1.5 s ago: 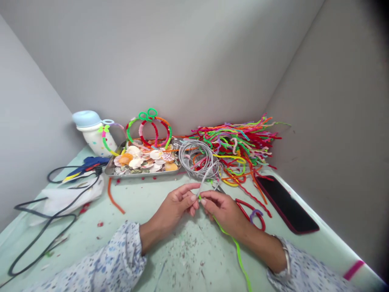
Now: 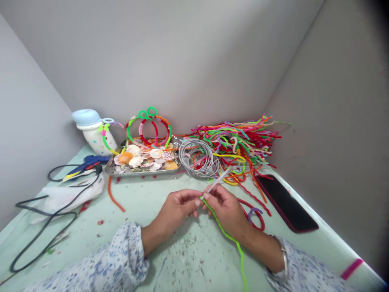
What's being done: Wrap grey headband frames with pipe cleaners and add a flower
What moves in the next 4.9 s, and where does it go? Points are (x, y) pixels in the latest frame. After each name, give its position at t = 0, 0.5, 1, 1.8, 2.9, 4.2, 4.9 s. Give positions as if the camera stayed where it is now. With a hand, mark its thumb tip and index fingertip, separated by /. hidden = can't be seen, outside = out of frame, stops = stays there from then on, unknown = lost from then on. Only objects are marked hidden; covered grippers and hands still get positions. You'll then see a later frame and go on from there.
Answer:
lime green pipe cleaner: (230, 238) (227, 237) (210, 241) (202, 241) (206, 245) (194, 250) (200, 252)
grey headband frame: (219, 179) (217, 180) (219, 179) (216, 189) stops
left hand: (203, 202)/(206, 197) (201, 200)/(204, 194) (200, 199)/(203, 193) (196, 199)/(204, 194) (197, 203)/(201, 203) (202, 196)/(200, 207) (199, 195)/(199, 205)

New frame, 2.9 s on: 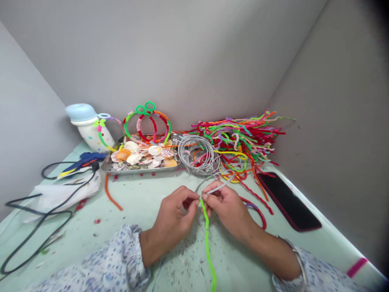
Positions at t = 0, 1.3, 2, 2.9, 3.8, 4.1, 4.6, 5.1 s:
lime green pipe cleaner: (207, 245) (195, 251) (201, 253) (201, 253) (210, 251) (213, 251) (209, 248) (194, 253)
grey headband frame: (219, 186) (219, 186) (219, 185) (220, 186) (219, 187) (219, 187) (214, 178) (213, 178)
left hand: (197, 201)/(201, 202) (203, 195)/(200, 205) (200, 193)/(200, 203) (200, 199)/(201, 204) (200, 200)/(200, 204) (200, 198)/(198, 203) (197, 194)/(196, 198) (198, 198)/(197, 201)
right hand: (204, 194)/(206, 193) (203, 195)/(204, 193) (204, 194)/(205, 193) (204, 196)/(204, 194) (204, 198)/(203, 196) (202, 196)/(203, 196) (212, 201)/(202, 199) (210, 204)/(200, 203)

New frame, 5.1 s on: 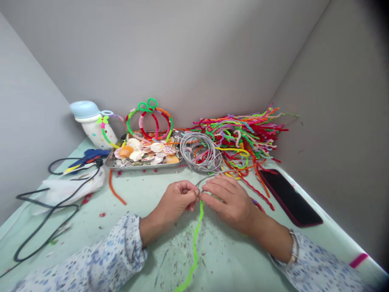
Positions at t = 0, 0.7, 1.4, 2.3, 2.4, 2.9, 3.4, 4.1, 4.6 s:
lime green pipe cleaner: (195, 245) (160, 188) (172, 164) (181, 156) (181, 156) (183, 152) (183, 152) (186, 163) (189, 165)
left hand: (199, 193)/(198, 196) (201, 196)/(201, 197) (207, 196)/(203, 198) (207, 199)/(204, 199) (206, 198)/(203, 199) (205, 196)/(201, 197) (204, 195)/(200, 198) (200, 194)/(200, 200) (199, 191)/(197, 201)

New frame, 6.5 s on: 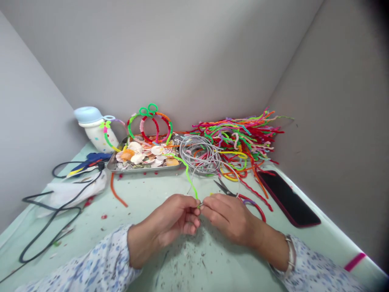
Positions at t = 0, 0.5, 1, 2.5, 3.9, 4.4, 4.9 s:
lime green pipe cleaner: (187, 169) (187, 166) (200, 158) (196, 159) (203, 164) (193, 158) (176, 123)
grey headband frame: (213, 162) (216, 158) (221, 160) (214, 186) (208, 149) (197, 140) (162, 89)
left hand: (199, 205)/(201, 209) (202, 208)/(198, 209) (204, 193)/(201, 198) (190, 196)/(193, 196) (177, 162)/(176, 165) (165, 157)/(162, 155) (142, 141)/(138, 137)
right hand: (209, 216)/(202, 216) (209, 220)/(206, 222) (213, 209)/(204, 210) (209, 208)/(203, 198) (222, 159)/(215, 151) (206, 167)/(208, 175) (217, 159)/(215, 156)

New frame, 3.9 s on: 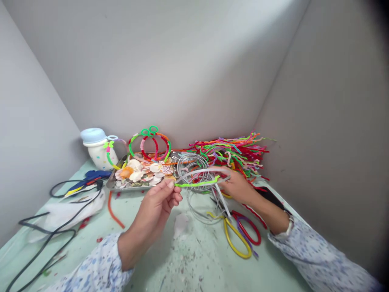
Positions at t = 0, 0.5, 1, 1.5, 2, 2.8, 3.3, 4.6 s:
lime green pipe cleaner: (199, 184) (190, 178) (176, 147) (177, 151) (193, 166) (210, 195) (197, 213) (203, 242)
grey headband frame: (204, 170) (194, 162) (165, 121) (169, 124) (189, 142) (211, 173) (221, 205) (208, 220)
left hand: (176, 183)/(175, 185) (165, 177)/(163, 175) (145, 163)/(143, 160) (149, 165)/(147, 162) (163, 176)/(161, 174) (186, 199)/(184, 199) (193, 206)/(192, 211) (205, 215)/(203, 224)
right hand: (216, 178)/(210, 170) (202, 185)/(204, 193) (212, 177)/(211, 174) (200, 154)/(199, 155) (196, 178)/(192, 173) (203, 211)/(200, 213) (202, 217)/(195, 216) (215, 225)/(211, 230)

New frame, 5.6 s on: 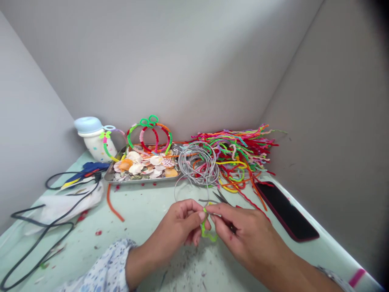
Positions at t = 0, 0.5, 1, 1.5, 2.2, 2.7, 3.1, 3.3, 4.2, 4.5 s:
lime green pipe cleaner: (205, 230) (201, 231) (207, 223) (205, 228) (206, 228) (214, 227) (215, 225) (215, 226) (255, 233) (273, 218)
grey headband frame: (216, 216) (210, 200) (215, 195) (220, 188) (219, 189) (210, 207) stops
left hand: (209, 212)/(208, 222) (208, 217)/(205, 225) (206, 211)/(207, 223) (203, 209)/(200, 225) (200, 219)/(198, 224) (205, 220)/(207, 228) (206, 220)/(206, 223) (206, 221)/(208, 222) (206, 220)/(204, 225) (210, 223)/(206, 228)
right hand: (217, 218)/(205, 217) (216, 223)/(206, 222) (217, 215)/(211, 218) (215, 223)/(209, 227) (216, 223)/(205, 224) (219, 221)/(203, 217) (218, 221)/(204, 219) (219, 222)/(208, 223) (211, 226)/(208, 217) (209, 212)/(212, 223)

